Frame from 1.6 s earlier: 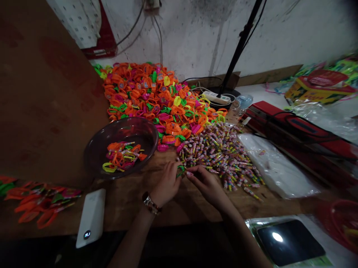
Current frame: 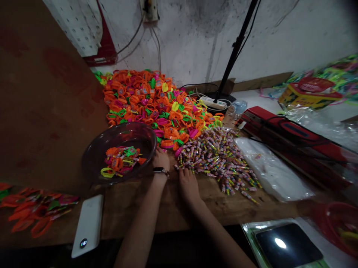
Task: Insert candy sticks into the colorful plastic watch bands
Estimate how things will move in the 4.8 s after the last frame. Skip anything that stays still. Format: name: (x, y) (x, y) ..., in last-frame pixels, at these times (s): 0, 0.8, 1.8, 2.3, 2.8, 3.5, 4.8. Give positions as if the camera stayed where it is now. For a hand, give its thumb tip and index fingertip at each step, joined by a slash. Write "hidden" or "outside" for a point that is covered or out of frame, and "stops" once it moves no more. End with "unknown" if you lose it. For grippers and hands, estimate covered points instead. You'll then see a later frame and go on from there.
pink plastic watch band: hidden (175, 175) (178, 179) (177, 181) (141, 162) hidden hidden
orange plastic watch band: hidden hidden hidden hidden hidden (177, 174) (176, 189)
wrapped candy stick: (180, 168) (182, 174) (181, 179) hidden hidden hidden hidden
left hand: (167, 151)/(161, 148) (173, 180)/(180, 170) (173, 182)/(180, 174) (163, 185)/(172, 176) (167, 148)/(171, 141) (182, 177)/(182, 168) (169, 194)/(178, 188)
right hand: (183, 176)/(178, 172) (182, 176)/(181, 175) (181, 180)/(180, 177) (174, 182)/(170, 183) (192, 180)/(186, 178) (193, 175)/(188, 171) (177, 191)/(173, 193)

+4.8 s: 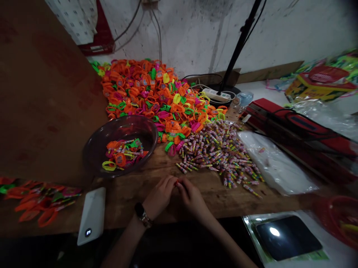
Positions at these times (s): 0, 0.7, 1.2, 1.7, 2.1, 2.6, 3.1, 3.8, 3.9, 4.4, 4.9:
orange plastic watch band: (177, 182) (183, 190) (122, 159) (122, 159) (122, 159) (122, 159) (122, 159) (122, 159) (122, 159) hidden hidden
green plastic watch band: (169, 147) (169, 147) (169, 147) (177, 154) (183, 166) (196, 189) (182, 180) (168, 186) (166, 184) (130, 148) (130, 148)
pink plastic watch band: hidden hidden hidden hidden (181, 161) (181, 161) (181, 161) (181, 161) (181, 161) (180, 157) (182, 170)
wrapped candy stick: hidden hidden hidden (187, 164) (192, 167) (190, 173) (188, 180) (171, 187) (169, 184) hidden hidden
wrapped candy stick: hidden hidden hidden hidden hidden hidden hidden (186, 171) (186, 171) (185, 170) (194, 167)
left hand: (170, 187)/(179, 182) (172, 199)/(185, 190) (158, 147)/(161, 139) (179, 156)/(176, 147) (187, 173)/(186, 161) (189, 191)/(197, 178) (182, 185)/(188, 175) (160, 190)/(172, 185) (155, 184)/(166, 178) (183, 157)/(181, 158) (188, 171)/(187, 169)
right hand: (178, 184)/(174, 186) (181, 191)/(177, 195) (179, 169)/(174, 167) (190, 167)/(188, 159) (193, 168)/(191, 165) (193, 175)/(187, 173) (188, 182)/(187, 180) (170, 187)/(168, 191) (170, 183)/(166, 184) (187, 173)/(185, 172) (198, 169)/(190, 166)

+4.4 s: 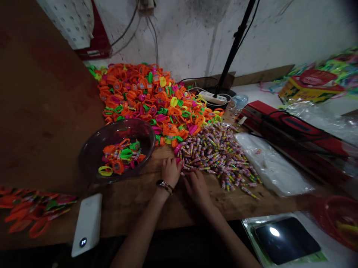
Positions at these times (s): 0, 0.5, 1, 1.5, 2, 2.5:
pink plastic watch band: (178, 162) (180, 175) (179, 175) (180, 184) (124, 147) hidden
wrapped candy stick: (183, 174) (192, 172) (185, 178) (184, 190) hidden hidden
left hand: (181, 161)/(180, 162) (186, 176)/(185, 174) (181, 181)/(187, 178) (180, 190)/(186, 187) (136, 152)/(136, 147) (178, 151)/(176, 153)
right hand: (185, 177)/(184, 177) (196, 174)/(188, 171) (188, 179)/(187, 178) (183, 187)/(178, 189) (188, 173)/(184, 169) (190, 168)/(189, 165)

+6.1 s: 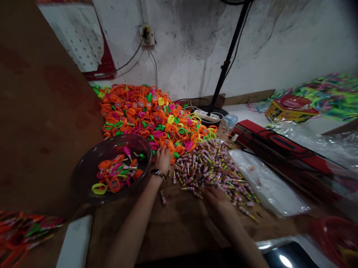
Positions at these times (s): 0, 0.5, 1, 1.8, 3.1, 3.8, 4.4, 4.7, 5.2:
orange plastic watch band: hidden (164, 167) (169, 184) (165, 197) (140, 173) stops
green plastic watch band: hidden (173, 194) (173, 194) (173, 194) (174, 189) (177, 194) (171, 209) (165, 205) (100, 189)
wrapped candy stick: (189, 189) (188, 189) (187, 186) (178, 195) hidden hidden hidden hidden hidden
wrapped candy stick: hidden hidden hidden hidden (182, 186) (184, 199) (167, 201) (167, 205) (114, 189)
left hand: (169, 154)/(171, 151) (166, 170)/(167, 169) (171, 187)/(169, 177) (171, 202)/(172, 187) (177, 191)/(172, 184) (174, 203)/(181, 188) (165, 213)/(172, 203) (151, 204)/(161, 193) (166, 165)/(171, 158)

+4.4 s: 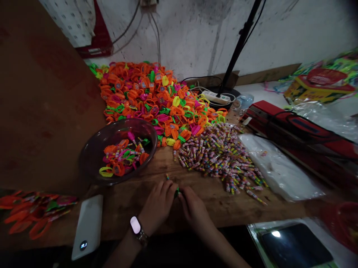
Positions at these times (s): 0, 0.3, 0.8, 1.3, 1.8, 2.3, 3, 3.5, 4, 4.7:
green plastic watch band: (177, 191) (170, 187) (104, 172) stops
yellow plastic watch band: (170, 141) (170, 141) (170, 140) (172, 153) (180, 169) (180, 173) (169, 183) hidden hidden (132, 167)
wrapped candy stick: (172, 184) (173, 188) (118, 172) stops
wrapped candy stick: hidden hidden hidden (194, 172) (188, 169) (185, 174) hidden hidden hidden hidden
left hand: (170, 195)/(177, 186) (156, 186)/(166, 176) (171, 149)/(176, 142) (172, 158)/(172, 157) (180, 174)/(184, 160) (178, 177)/(183, 166) (153, 185)/(165, 175) unknown
right hand: (180, 195)/(173, 193) (175, 190)/(169, 185) (173, 188)/(172, 188) (194, 177)/(195, 176) (189, 171)/(188, 173) (185, 176)/(183, 175) (172, 185)/(168, 181) (192, 165)/(190, 160) (193, 165)/(191, 155) (183, 171)/(180, 166)

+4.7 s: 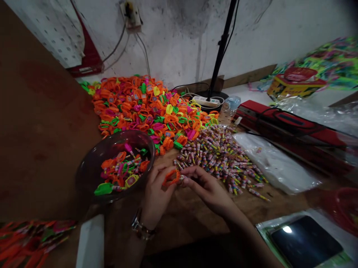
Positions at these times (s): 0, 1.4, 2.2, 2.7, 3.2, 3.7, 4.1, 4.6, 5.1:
orange plastic watch band: (171, 177) (122, 158) stops
orange plastic watch band: hidden hidden (165, 152) (181, 178) (180, 184) (189, 192) (186, 191) (188, 187) (192, 192)
wrapped candy stick: hidden hidden (182, 182) (190, 176) (192, 182) (193, 185) (193, 187) (194, 190) (195, 194)
left hand: (175, 178)/(174, 168) (165, 165)/(168, 154) (169, 152)/(169, 153) (183, 183)/(183, 182) (185, 187)/(184, 176) (186, 194)/(193, 186) (183, 196)/(191, 188) (185, 191)/(190, 179) (185, 198)/(194, 186)
right hand: (185, 179)/(181, 174) (188, 181)/(179, 170) (186, 183)/(181, 181) (191, 177)/(187, 176) (195, 183)/(190, 181) (192, 194)/(186, 192) (190, 191)/(184, 191) (197, 192)/(194, 186) (193, 195)/(187, 196)

